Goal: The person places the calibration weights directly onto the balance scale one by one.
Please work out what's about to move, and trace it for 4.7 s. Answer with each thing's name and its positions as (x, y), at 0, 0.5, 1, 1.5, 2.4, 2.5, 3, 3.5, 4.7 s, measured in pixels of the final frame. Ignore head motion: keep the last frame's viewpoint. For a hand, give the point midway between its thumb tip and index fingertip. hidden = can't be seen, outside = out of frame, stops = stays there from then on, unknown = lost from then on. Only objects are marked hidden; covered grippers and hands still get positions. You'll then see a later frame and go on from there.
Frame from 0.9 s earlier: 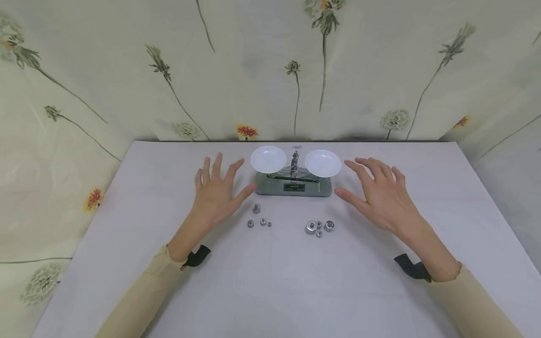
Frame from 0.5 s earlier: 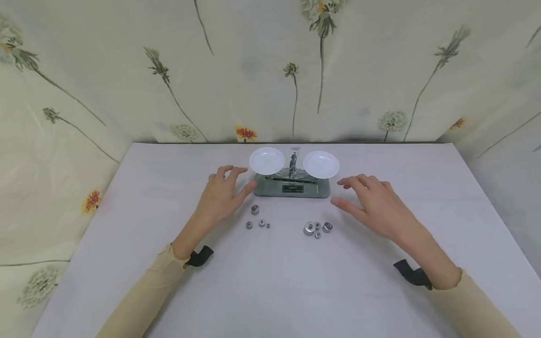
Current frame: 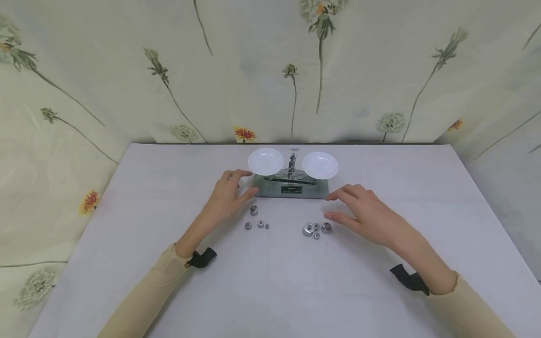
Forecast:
medium silver calibration weight: (326, 228) (326, 228) (326, 228) (326, 228) (328, 226) (328, 226) (328, 222) (330, 211) (332, 175)
right hand: (336, 208) (333, 219) (331, 225) (331, 229) (332, 230) (333, 230) (335, 226) (336, 216) (335, 182)

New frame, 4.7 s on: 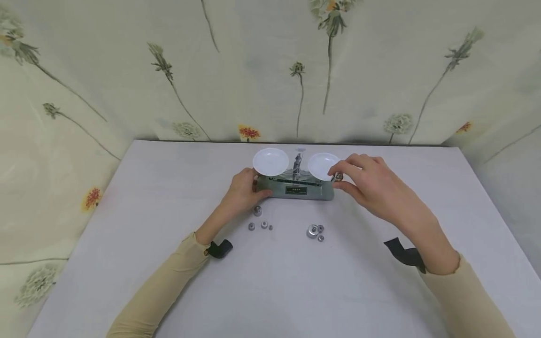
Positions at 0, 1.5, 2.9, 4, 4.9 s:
medium silver calibration weight: (338, 177) (329, 168) stops
right hand: (342, 184) (333, 174) (336, 171) (336, 194) (329, 213)

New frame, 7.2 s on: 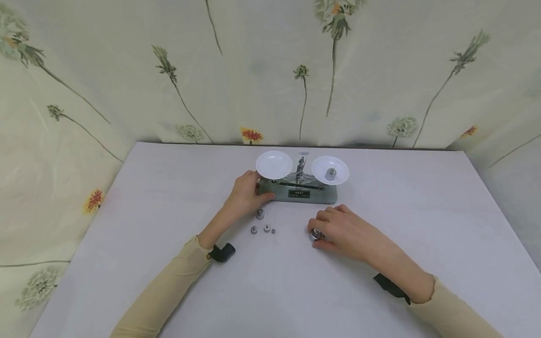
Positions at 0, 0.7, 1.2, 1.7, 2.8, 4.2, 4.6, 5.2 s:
large silver calibration weight: (316, 235) (316, 234) (319, 228) (322, 221) (327, 208) (338, 184) (339, 180) (339, 175)
right hand: (323, 238) (324, 235) (326, 231) (331, 223) (335, 211) (344, 189) (344, 185) (344, 180)

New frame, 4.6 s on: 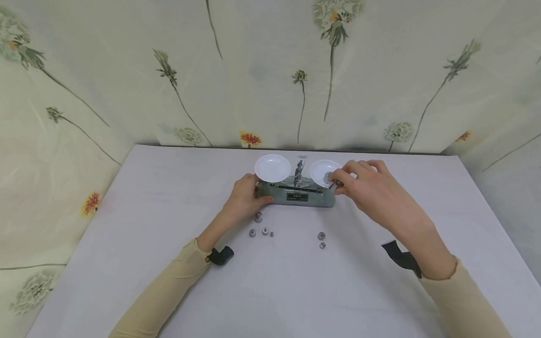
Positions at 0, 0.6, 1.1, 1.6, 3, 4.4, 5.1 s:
large silver calibration weight: (337, 183) (337, 177) (335, 174) (332, 175) (331, 172) stops
right hand: (342, 188) (341, 183) (340, 180) (338, 179) (337, 177) (342, 185) (339, 193)

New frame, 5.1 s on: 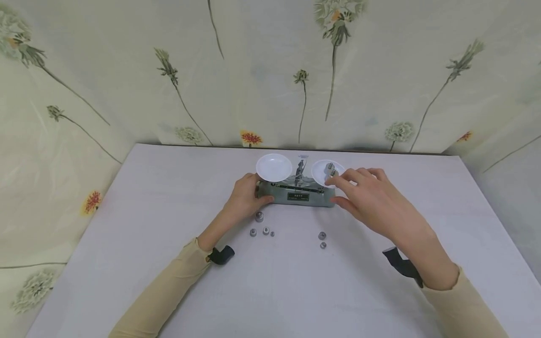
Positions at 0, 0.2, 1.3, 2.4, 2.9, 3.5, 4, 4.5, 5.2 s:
small silver calibration weight: (322, 236) (322, 236) (322, 236) (322, 236) (322, 236) (322, 234) (320, 231) (320, 225) (321, 213)
right hand: (340, 193) (340, 197) (334, 210) (330, 229) (330, 233) (332, 236) (330, 234) (328, 228) (330, 216)

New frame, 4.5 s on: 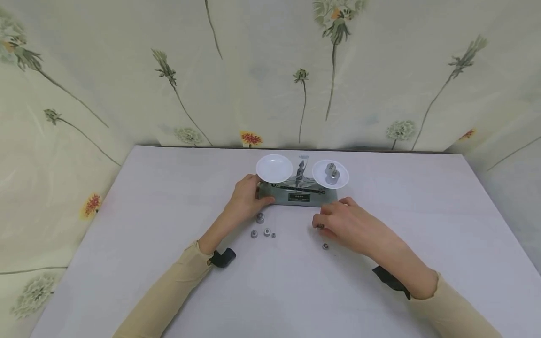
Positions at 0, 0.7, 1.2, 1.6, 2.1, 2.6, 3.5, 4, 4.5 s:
small silver calibration weight: (321, 226) (322, 214) (326, 207) (329, 202) (333, 193) (335, 186) (335, 182) stops
right hand: (329, 228) (332, 216) (335, 209) (338, 203) (342, 196) (342, 188) (342, 186) stops

